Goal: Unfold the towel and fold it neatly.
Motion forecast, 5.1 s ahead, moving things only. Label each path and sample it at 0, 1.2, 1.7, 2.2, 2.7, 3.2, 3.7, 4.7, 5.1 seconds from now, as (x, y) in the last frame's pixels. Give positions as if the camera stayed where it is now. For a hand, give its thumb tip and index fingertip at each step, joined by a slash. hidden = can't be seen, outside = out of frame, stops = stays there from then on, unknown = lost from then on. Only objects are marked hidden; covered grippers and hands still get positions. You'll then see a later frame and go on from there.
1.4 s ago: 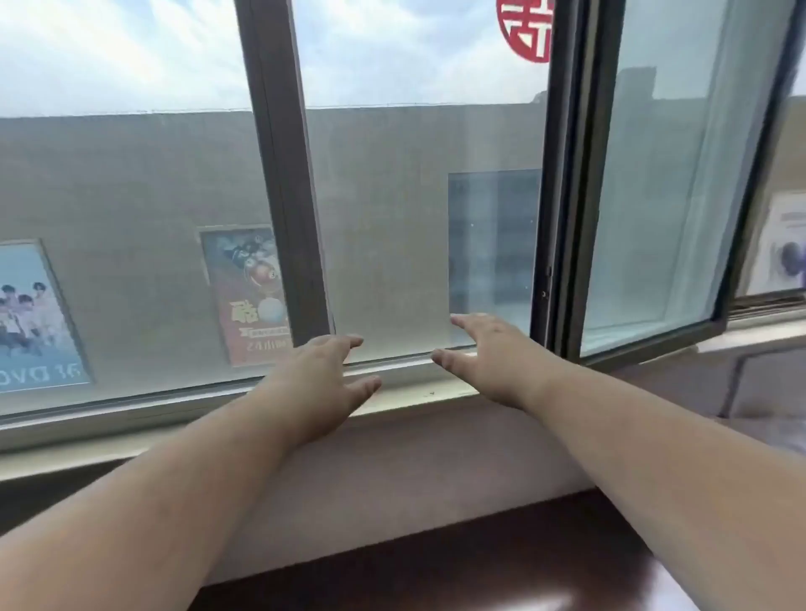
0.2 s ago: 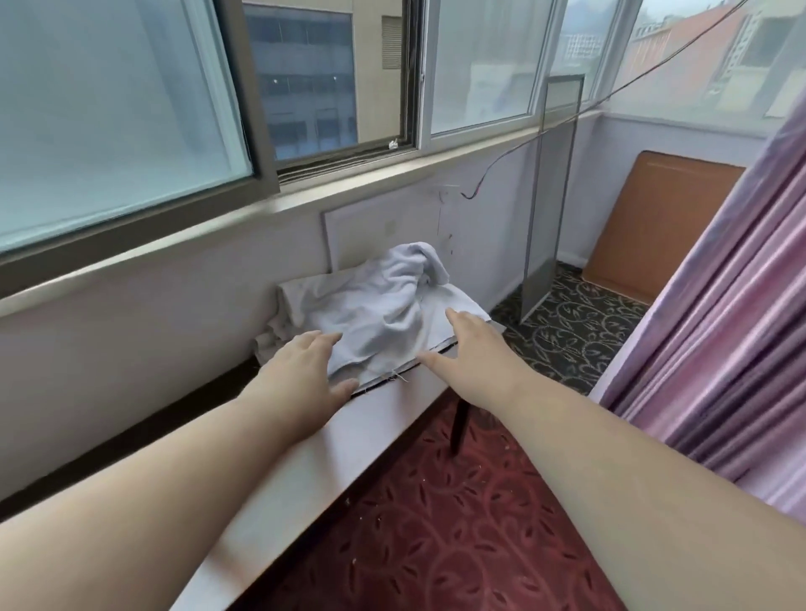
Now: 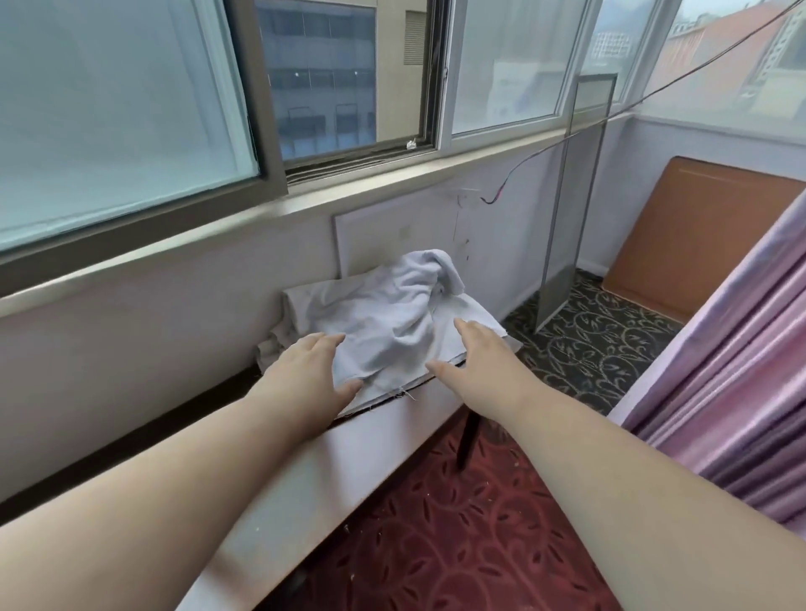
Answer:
white towel: (405, 302) (399, 287) (401, 285) (361, 239) (228, 324) outside outside outside outside
left hand: (360, 376)/(338, 327) (369, 278)/(366, 261) (365, 280)/(359, 275) (329, 237)/(318, 217) (180, 296)/(144, 272) outside outside outside outside
right hand: (428, 360)/(453, 321) (417, 266)/(419, 244) (425, 265)/(427, 260) (357, 218)/(359, 213) (219, 278)/(231, 271) outside outside outside outside

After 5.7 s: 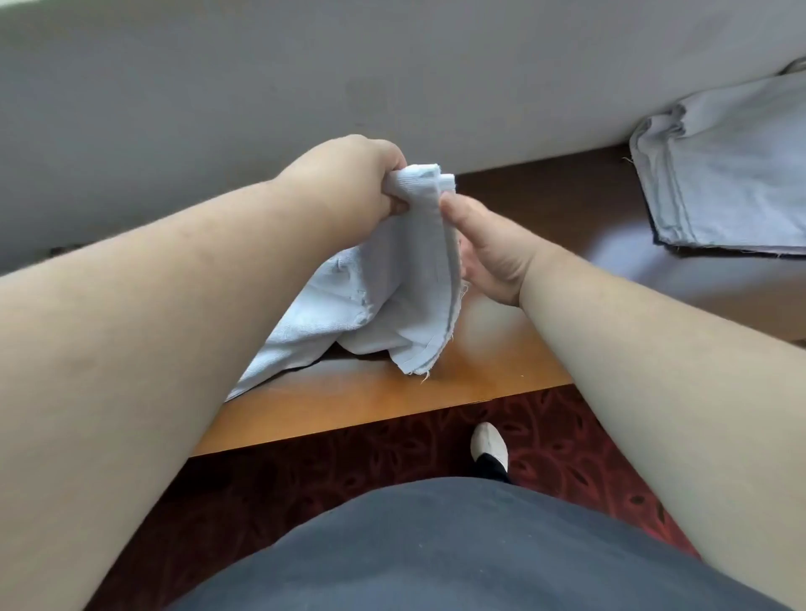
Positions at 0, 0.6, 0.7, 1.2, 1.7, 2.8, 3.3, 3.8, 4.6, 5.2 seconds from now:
white towel: (365, 290) (364, 289) (377, 287) (454, 294) (395, 296) (310, 371) (306, 331) (275, 339) (272, 308) (268, 316)
left hand: (404, 198)/(398, 188) (386, 122)/(393, 116) (404, 108)/(406, 108) (482, 202)/(474, 154) (379, 279)/(370, 248) (210, 388)/(202, 389) (199, 384)/(182, 375) (144, 372)/(152, 384) (153, 381)/(171, 403) (137, 418)/(137, 405)
right hand: (427, 206)/(412, 213) (425, 325)/(415, 319) (450, 310)/(437, 312) (549, 292)/(554, 281) (562, 309)/(573, 315) (198, 298)/(175, 281) (192, 252)/(200, 242) (155, 327)/(140, 326) (172, 235)/(172, 232) (155, 239)/(158, 236)

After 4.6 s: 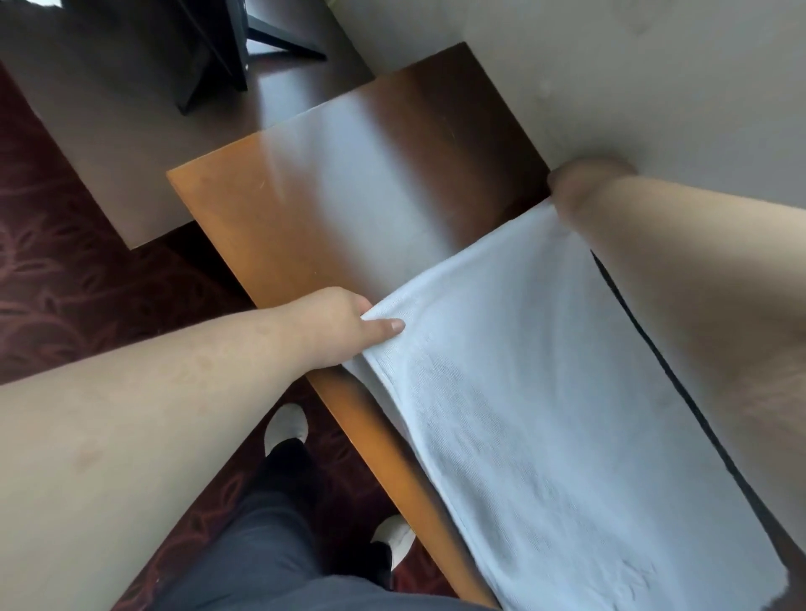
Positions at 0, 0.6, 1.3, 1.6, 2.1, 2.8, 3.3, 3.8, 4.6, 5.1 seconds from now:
white towel: (560, 422) (537, 407) (543, 416) (551, 421) (568, 455) (591, 495) (629, 520) (600, 496) (574, 477) (578, 478)
left hand: (401, 318)/(372, 333) (344, 315)/(352, 293) (457, 362)/(477, 336) (472, 382)/(504, 372) (513, 519)/(533, 453) outside/(555, 597) (600, 574)/(626, 568) outside/(562, 600) outside/(536, 602) (452, 492)/(424, 445)
right hand: (568, 207)/(562, 195) (552, 186)/(548, 178) (542, 472)/(576, 451) outside outside outside outside outside outside outside

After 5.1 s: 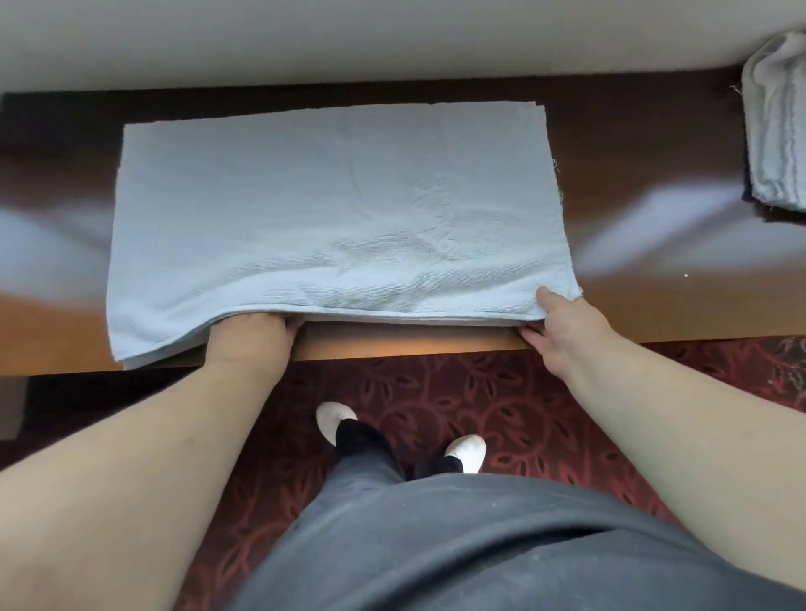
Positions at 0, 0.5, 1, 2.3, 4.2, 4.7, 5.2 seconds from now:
white towel: (340, 220) (338, 220) (322, 226) (373, 205) (423, 172) (263, 159) (169, 183)
left hand: (299, 317)/(271, 318) (245, 356)/(242, 336) (168, 373)/(169, 354) (496, 336)/(488, 305) unknown
right hand: (536, 286)/(547, 278) (528, 290)/(538, 282) (474, 295)/(482, 297) (533, 296)/(536, 303) (475, 269)/(504, 250) (251, 297)/(281, 274) (30, 313)/(61, 290)

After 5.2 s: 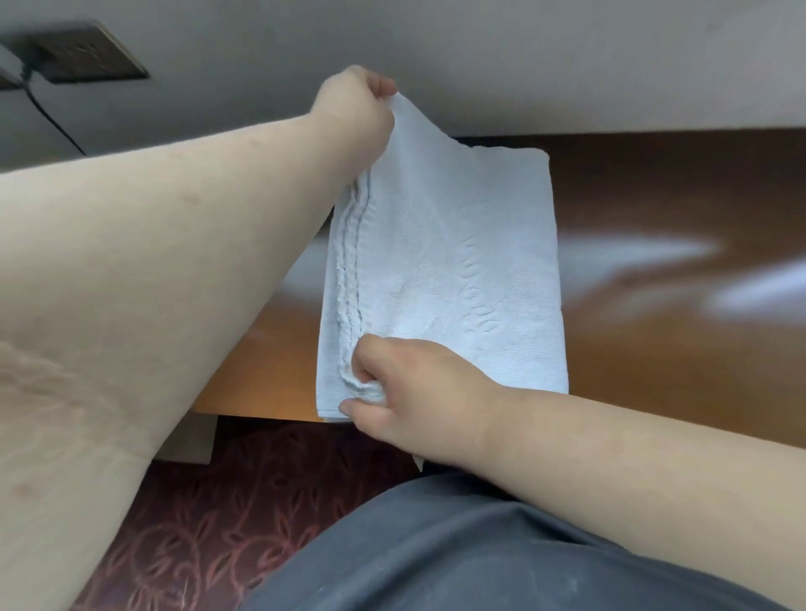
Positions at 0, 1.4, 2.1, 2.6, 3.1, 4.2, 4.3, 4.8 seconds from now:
white towel: (447, 265) (498, 268) (528, 281) (521, 277) (521, 278) (539, 252) stops
left hand: (373, 104)/(388, 79) (459, 290)/(492, 244) (406, 305)/(391, 320) (405, 305)/(378, 317) (418, 388)/(427, 342) (416, 179)/(389, 164) (418, 163)/(386, 157) (420, 206)/(398, 205)
right hand: (340, 401)/(368, 380) (545, 306)/(588, 271) (660, 312)/(660, 324) (662, 319)/(681, 314) (642, 417)/(641, 335) (723, 210)/(737, 198) (709, 201)/(722, 195) (691, 245)/(708, 239)

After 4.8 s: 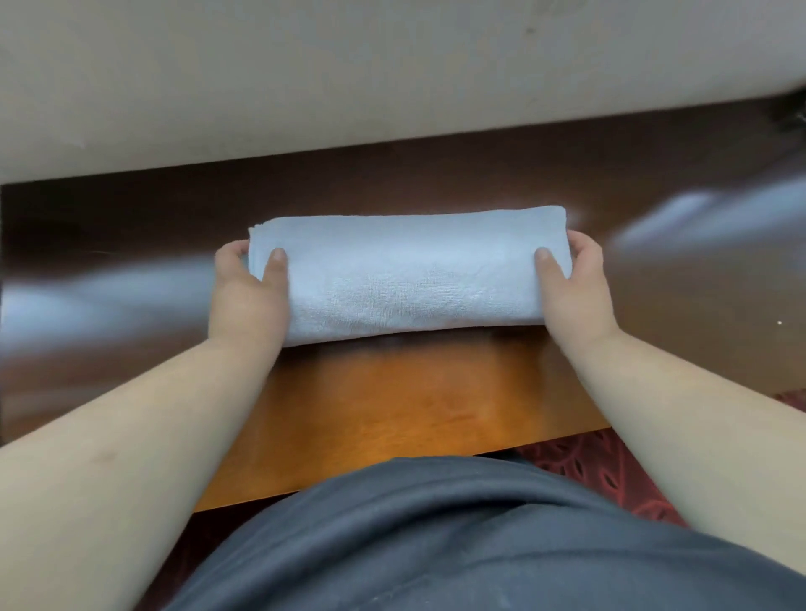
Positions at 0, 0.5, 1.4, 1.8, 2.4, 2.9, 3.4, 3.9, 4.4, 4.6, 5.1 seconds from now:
white towel: (412, 272) (401, 272) (403, 279) (402, 282) (402, 282) (403, 284) (402, 294) (283, 251) (94, 208) (91, 205) (126, 215)
left hand: (272, 249)/(249, 247) (256, 277)/(232, 272) (276, 291)/(211, 272) (377, 276)/(361, 235) (357, 273)/(343, 231) (274, 281)/(238, 310) (282, 301)/(280, 320) (110, 289)/(109, 291) outside outside outside
right hand: (546, 252)/(561, 240) (528, 218)/(539, 237) (539, 266)/(580, 249) (446, 264)/(463, 215) (447, 269)/(459, 216) (524, 248)/(549, 252) (509, 268)/(508, 273) (409, 199)/(410, 188) (237, 167)/(272, 163) (243, 181)/(254, 172) (272, 186)/(297, 184)

